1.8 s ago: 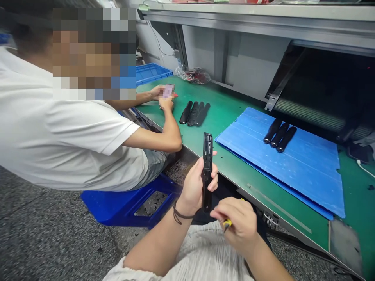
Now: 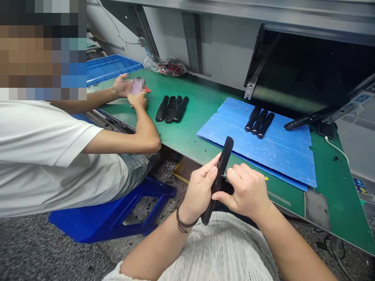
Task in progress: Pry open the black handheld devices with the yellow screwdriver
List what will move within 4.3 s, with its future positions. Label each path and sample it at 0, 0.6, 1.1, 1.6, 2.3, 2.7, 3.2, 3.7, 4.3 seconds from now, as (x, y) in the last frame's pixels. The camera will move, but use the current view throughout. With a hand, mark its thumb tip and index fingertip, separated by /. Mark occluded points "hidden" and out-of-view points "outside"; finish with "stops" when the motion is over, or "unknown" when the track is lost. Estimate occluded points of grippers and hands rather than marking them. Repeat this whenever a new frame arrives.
yellow screwdriver-like tool: (265, 179) (257, 184) (248, 190) (242, 200) (231, 220) (242, 204) (253, 187) (264, 190) hidden
long black device casing: (218, 180) (211, 173) (205, 167) (190, 161) (199, 194) (203, 206) (206, 203) (213, 193) (214, 202)
right hand: (211, 193)/(232, 185) (207, 202)/(225, 194) (196, 211)/(217, 205) (222, 197)/(209, 185) (210, 228)/(214, 223) (206, 246)/(214, 208) (199, 230)/(225, 214) (209, 205)/(226, 202) (216, 200)/(235, 189)

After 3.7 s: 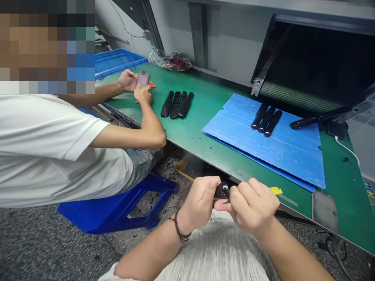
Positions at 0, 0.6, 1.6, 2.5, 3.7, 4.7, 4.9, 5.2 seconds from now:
yellow screwdriver-like tool: (275, 190) hidden (268, 192) (258, 202) hidden (246, 210) (246, 210) (254, 209)
long black device casing: (221, 191) (221, 201) (220, 197) (205, 173) (212, 193) (211, 175) (215, 196) (214, 198)
left hand: (216, 180)/(215, 201) (223, 184)/(220, 204) (219, 160)/(221, 187) (194, 140)/(203, 156) (215, 168)/(212, 190) (201, 170)/(193, 156) (219, 195)/(217, 196) (213, 185)/(212, 195)
right hand: (217, 204)/(234, 201) (226, 199)/(244, 189) (216, 213)/(232, 201) (205, 216)/(223, 213) (226, 185)/(237, 178) (228, 209)/(226, 206) (231, 217)/(229, 203) (231, 228)/(234, 211)

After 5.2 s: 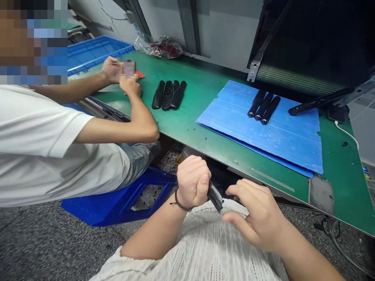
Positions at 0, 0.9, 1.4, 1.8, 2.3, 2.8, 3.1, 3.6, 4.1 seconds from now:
yellow screwdriver-like tool: (249, 196) (275, 191) (277, 182) (279, 177) (285, 177) (283, 172) (289, 173) (269, 174) (250, 175)
long black device casing: (208, 187) (213, 187) (217, 182) (220, 182) (227, 176) (223, 178) (224, 175) (223, 173) (221, 192)
left hand: (206, 175)/(206, 184) (206, 170)/(205, 184) (211, 163)/(202, 182) (215, 164)/(205, 183) (225, 164)/(217, 186) (219, 166)/(210, 182) (219, 164)/(209, 181) (224, 166)/(219, 182) (232, 172)/(224, 190)
right hand: (225, 215)/(228, 199) (214, 213)/(233, 204) (222, 202)/(235, 182) (218, 193)/(242, 190) (224, 182)/(241, 181) (227, 187)/(247, 180) (225, 185)/(249, 186) (236, 178)/(243, 177) (237, 174)/(238, 170)

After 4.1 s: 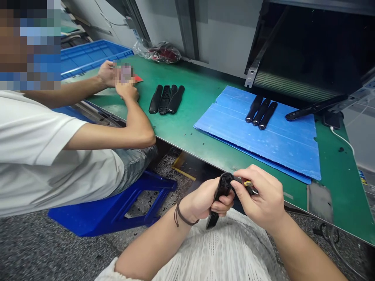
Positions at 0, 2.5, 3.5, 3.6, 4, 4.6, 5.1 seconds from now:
yellow screwdriver-like tool: (248, 184) outside (239, 231) (228, 199) (212, 177) (212, 186) (211, 176)
long black device casing: (219, 199) (180, 107) stops
long black device casing: hidden (313, 108) (200, 179) (200, 182) (194, 182) (171, 165) (174, 167)
left hand: (230, 180)/(221, 200) (217, 129)/(213, 121) (193, 146)/(218, 143) (196, 151)/(219, 148) (194, 149)/(215, 148) (156, 137)/(181, 131) (170, 150)/(179, 146)
right hand: (235, 183)/(236, 179) (339, 120)/(334, 122) (219, 210)/(212, 206) (214, 190)/(209, 177) (199, 174)/(190, 178) (192, 185)/(182, 176) (197, 173)/(199, 173)

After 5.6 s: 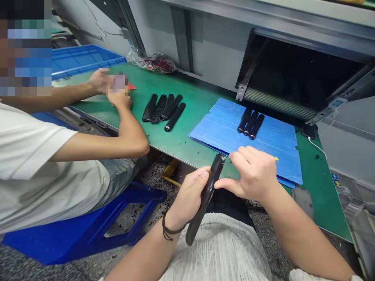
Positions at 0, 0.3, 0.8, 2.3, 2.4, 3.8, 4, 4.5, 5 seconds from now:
yellow screwdriver-like tool: (275, 159) (273, 160) (260, 173) (239, 195) (238, 198) hidden (249, 191) (261, 192) (236, 193)
long black device casing: (206, 197) (208, 199) (209, 194) (188, 176) (185, 174) (204, 214) (205, 214) (207, 204) (211, 208)
left hand: (208, 170)/(215, 181) (210, 170)/(215, 183) (211, 163)/(217, 174) (176, 152)/(185, 155) (174, 152)/(182, 155) (203, 197)/(201, 209) (206, 196)/(200, 209) (202, 184)/(203, 205) (212, 187)/(221, 193)
right hand: (214, 181)/(235, 168) (214, 178)/(237, 171) (206, 193)/(228, 185) (190, 220)/(211, 214) (191, 221)/(205, 205) (195, 260)/(215, 220) (196, 244)/(221, 219) (202, 220)/(220, 204) (227, 193)/(227, 191)

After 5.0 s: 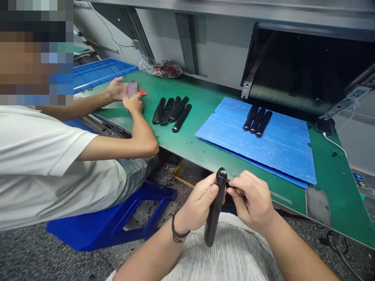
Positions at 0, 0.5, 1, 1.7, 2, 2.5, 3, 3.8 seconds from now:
yellow screwdriver-like tool: (240, 191) (276, 176) (243, 186) (277, 176) (266, 182) (256, 194) (255, 195) (246, 206)
long black device casing: (216, 205) (224, 200) (216, 206) (214, 209) (212, 207) (209, 197) (208, 196) (195, 178)
left hand: (216, 184)/(226, 192) (220, 205)/(224, 206) (215, 187)/(220, 197) (217, 185)/(225, 198) (213, 176)/(218, 192) (205, 163)/(213, 178) (204, 162)/(213, 176) (182, 148)/(192, 156)
right hand: (231, 190)/(231, 189) (222, 213)/(243, 197) (234, 190)/(236, 189) (217, 196)/(240, 190) (210, 205)/(230, 194) (205, 221)/(224, 209) (205, 220)/(224, 210) (200, 237)/(218, 226)

